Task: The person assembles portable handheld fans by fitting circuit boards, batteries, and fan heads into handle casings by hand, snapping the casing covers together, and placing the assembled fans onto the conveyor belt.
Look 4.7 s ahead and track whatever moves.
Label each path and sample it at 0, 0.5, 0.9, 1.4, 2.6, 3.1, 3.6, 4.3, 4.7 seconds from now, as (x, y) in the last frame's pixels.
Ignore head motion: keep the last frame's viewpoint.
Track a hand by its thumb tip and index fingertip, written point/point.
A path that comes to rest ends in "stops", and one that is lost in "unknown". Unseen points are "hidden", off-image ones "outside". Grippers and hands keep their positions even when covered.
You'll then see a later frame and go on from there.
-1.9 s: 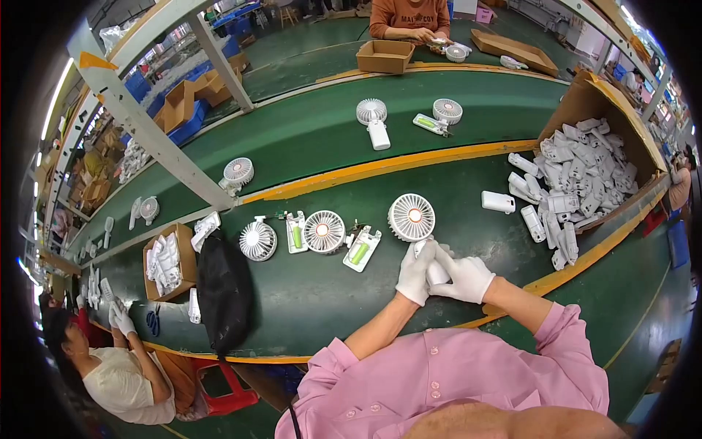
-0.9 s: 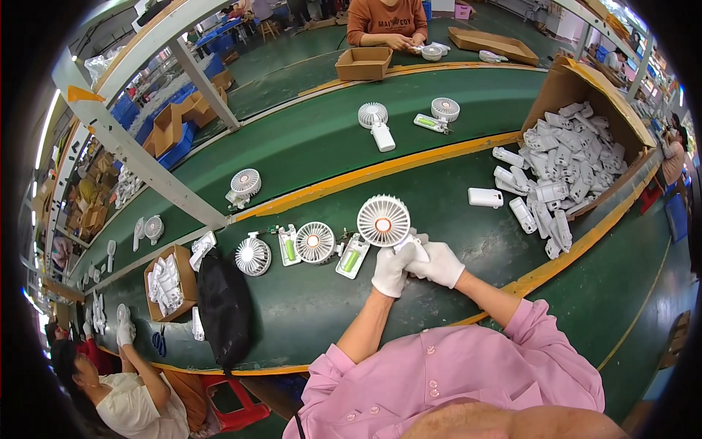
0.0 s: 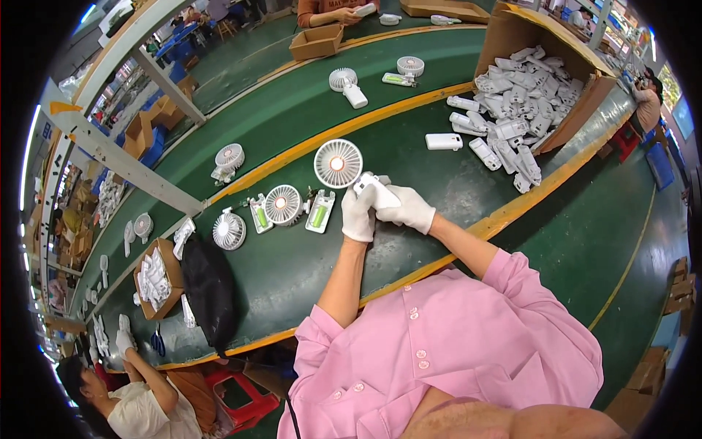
white handheld fan: (353, 176) (302, 100) (359, 79) stops
white round fan head: (229, 157) (229, 157) (229, 157) (241, 142) (386, 133) (364, 131) (374, 120) (360, 127) (372, 196)
white handle casing with green battery: (223, 175) (223, 175) (223, 175) (237, 159) (391, 213) (388, 199) (406, 209) (405, 210) (363, 194)
left hand: (370, 186)/(371, 175) (383, 187)/(379, 177) (386, 187)/(384, 176) (401, 201)/(392, 182) (389, 197)/(389, 175) (414, 208)/(401, 199) (420, 227)/(418, 214) (425, 227)/(427, 219) (387, 193)/(396, 187)
right hand: (377, 213)/(378, 207) (344, 122)/(343, 106) (276, 137)/(276, 123) (257, 156)/(257, 135) (412, 129)/(389, 134) (393, 126)/(375, 131) (405, 114)/(385, 120) (393, 123)/(378, 128) (403, 199)/(387, 182)

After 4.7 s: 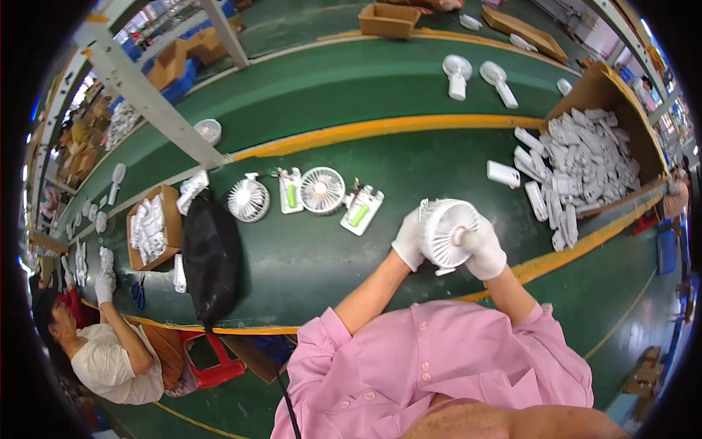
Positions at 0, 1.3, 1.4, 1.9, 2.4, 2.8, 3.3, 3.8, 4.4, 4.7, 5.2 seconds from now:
white round fan head: (451, 233) (447, 191) (446, 191) (438, 192) (439, 190) (439, 191) (442, 192) (440, 189) (432, 187) (429, 185) (422, 181)
white handle casing with green battery: (424, 214) (439, 251) (438, 251) (435, 246) (438, 247) (439, 246) (441, 252) (445, 250) (436, 242) (439, 240) (429, 236)
left hand: (437, 212)/(447, 207) (441, 218)/(453, 226) stops
right hand: (462, 232)/(446, 204) (449, 231)/(449, 218) (451, 232)/(449, 218) (452, 239)/(443, 227) (451, 227)/(442, 215) (455, 226)/(450, 217) (454, 237)/(447, 226) (453, 240)/(441, 223) (443, 216)/(434, 193) (452, 218)/(446, 194) (488, 184)/(487, 169)

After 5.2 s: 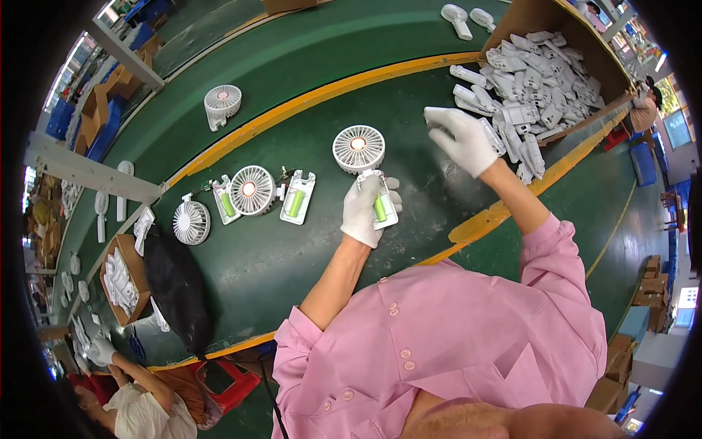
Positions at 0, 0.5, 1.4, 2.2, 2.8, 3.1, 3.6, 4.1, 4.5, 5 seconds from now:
white handle cover: (438, 115) (438, 115) (438, 115) (438, 115) (437, 117) (415, 134) (397, 186) (404, 175) (388, 187) (400, 199)
left hand: (374, 176)/(386, 179) (372, 177)/(383, 181) (376, 177)/(383, 177) (375, 177)/(378, 178) (374, 178)/(387, 183) (374, 176)/(382, 184) (370, 177)/(377, 176) (369, 173)/(380, 171) (344, 172)/(382, 159) (372, 171)/(397, 171)
right hand: (433, 135)/(429, 119) (397, 197)/(390, 185) (393, 203)/(391, 192) (385, 226)/(380, 209) (443, 123)/(427, 103) (414, 126)/(410, 100) (406, 182)/(394, 166) (406, 206)/(399, 171) (390, 208)/(384, 159) (396, 219)/(397, 176)

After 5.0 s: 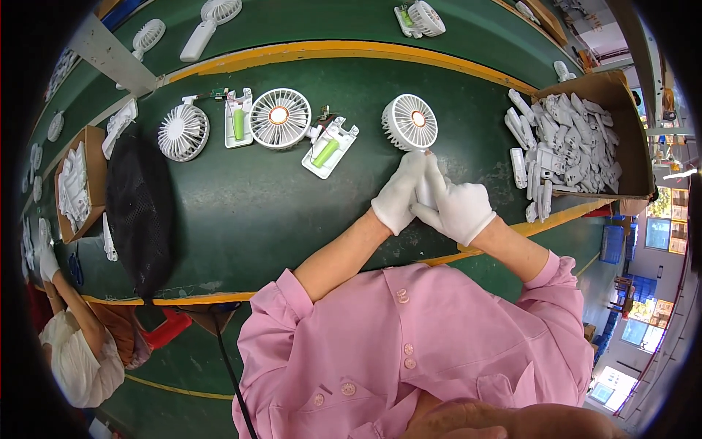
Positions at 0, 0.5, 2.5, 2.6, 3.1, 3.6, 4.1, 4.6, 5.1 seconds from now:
white round fan head: (410, 123) (395, 117) (380, 112) (381, 113) (378, 78) (427, 7) stops
white handle casing with green battery: hidden hidden hidden hidden (411, 130) (437, 38) stops
white handle cover: (424, 187) (410, 183) (400, 167) (399, 167) (415, 128) (437, 38) stops
white round fan head: (427, 19) (427, 19) (427, 19) (427, 19) (427, 19) (480, 34) (501, 41) (511, 31) (486, 121)
white handle casing with green battery: (407, 22) (407, 22) (407, 22) (407, 22) (407, 22) (407, 22) (492, 24) (486, 14) (444, 106)
left hand: (415, 149)/(435, 159) (421, 159)/(423, 151) (416, 166)/(419, 145) (415, 166)/(419, 145) (411, 154)/(397, 126) (422, 165)/(420, 146) (426, 178)/(424, 158) (432, 184)/(431, 163) (426, 160)/(428, 146)
right hand: (417, 205)/(434, 164) (411, 207)/(430, 156) (404, 183)/(401, 186) (404, 182)/(402, 187) (424, 139)/(422, 121) (474, 25)/(498, 23) (487, 53)/(508, 48) (503, 44)/(520, 44) (443, 147)/(464, 107)

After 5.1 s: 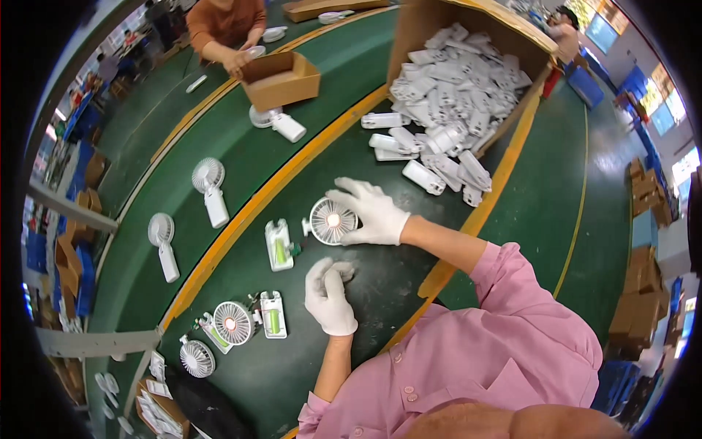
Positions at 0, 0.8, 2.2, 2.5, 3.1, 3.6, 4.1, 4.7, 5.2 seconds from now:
white round fan head: (333, 221) hidden (349, 253) stops
bunch of white handle covers: hidden (436, 97) (355, 59) (263, 62) (263, 62) (263, 62) (263, 62) hidden hidden
bunch of white handle covers: hidden hidden (396, 168) (396, 168) (396, 148) (372, 108) (277, 87) (158, 118) (158, 118)
left hand: (334, 273)/(329, 259) (407, 93)/(397, 99) (329, 69)/(315, 61) (366, 158)/(342, 127) (399, 142)/(384, 131) (371, 99)/(359, 87) (270, 55)/(265, 65) (301, 120)/(291, 102) (285, 206)/(281, 178)
right hand: (347, 238)/(333, 194) (425, 138)/(455, 108) (381, 93)/(388, 78) (472, 203)/(482, 164) (394, 194)/(417, 141) (365, 152)/(389, 98) (273, 85)/(280, 58) (372, 102)/(372, 101) (386, 158)/(380, 154)

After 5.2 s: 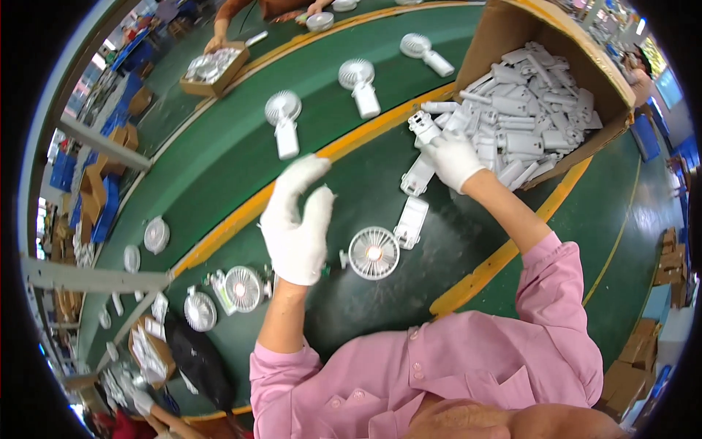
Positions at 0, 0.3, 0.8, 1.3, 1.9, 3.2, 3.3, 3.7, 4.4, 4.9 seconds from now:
white round fan head: (374, 252) (374, 252) (358, 266) (338, 222) (351, 238) (316, 238) (320, 239) (329, 243) (338, 251) (337, 253)
white handle casing with green battery: (312, 248) (312, 248) (320, 239) (319, 237) (354, 283) (351, 295) (355, 296) (359, 299) stops
left hand: (316, 196)/(318, 166) (318, 261)/(309, 246) (328, 246)/(308, 226) (326, 236)/(316, 234) (337, 261)/(346, 247) (329, 264)/(349, 261) (334, 265)/(351, 261) (342, 268)/(359, 269) (348, 267)/(366, 272) (355, 268)/(369, 270)
right hand: (434, 159)/(428, 153) (389, 246)/(387, 216) (363, 276)/(369, 219) (351, 217)/(360, 175) (362, 219)/(350, 199) (350, 280)/(351, 258) (348, 285)/(355, 267) (365, 267)/(367, 262) (362, 284)/(358, 280) (369, 288)/(353, 284)

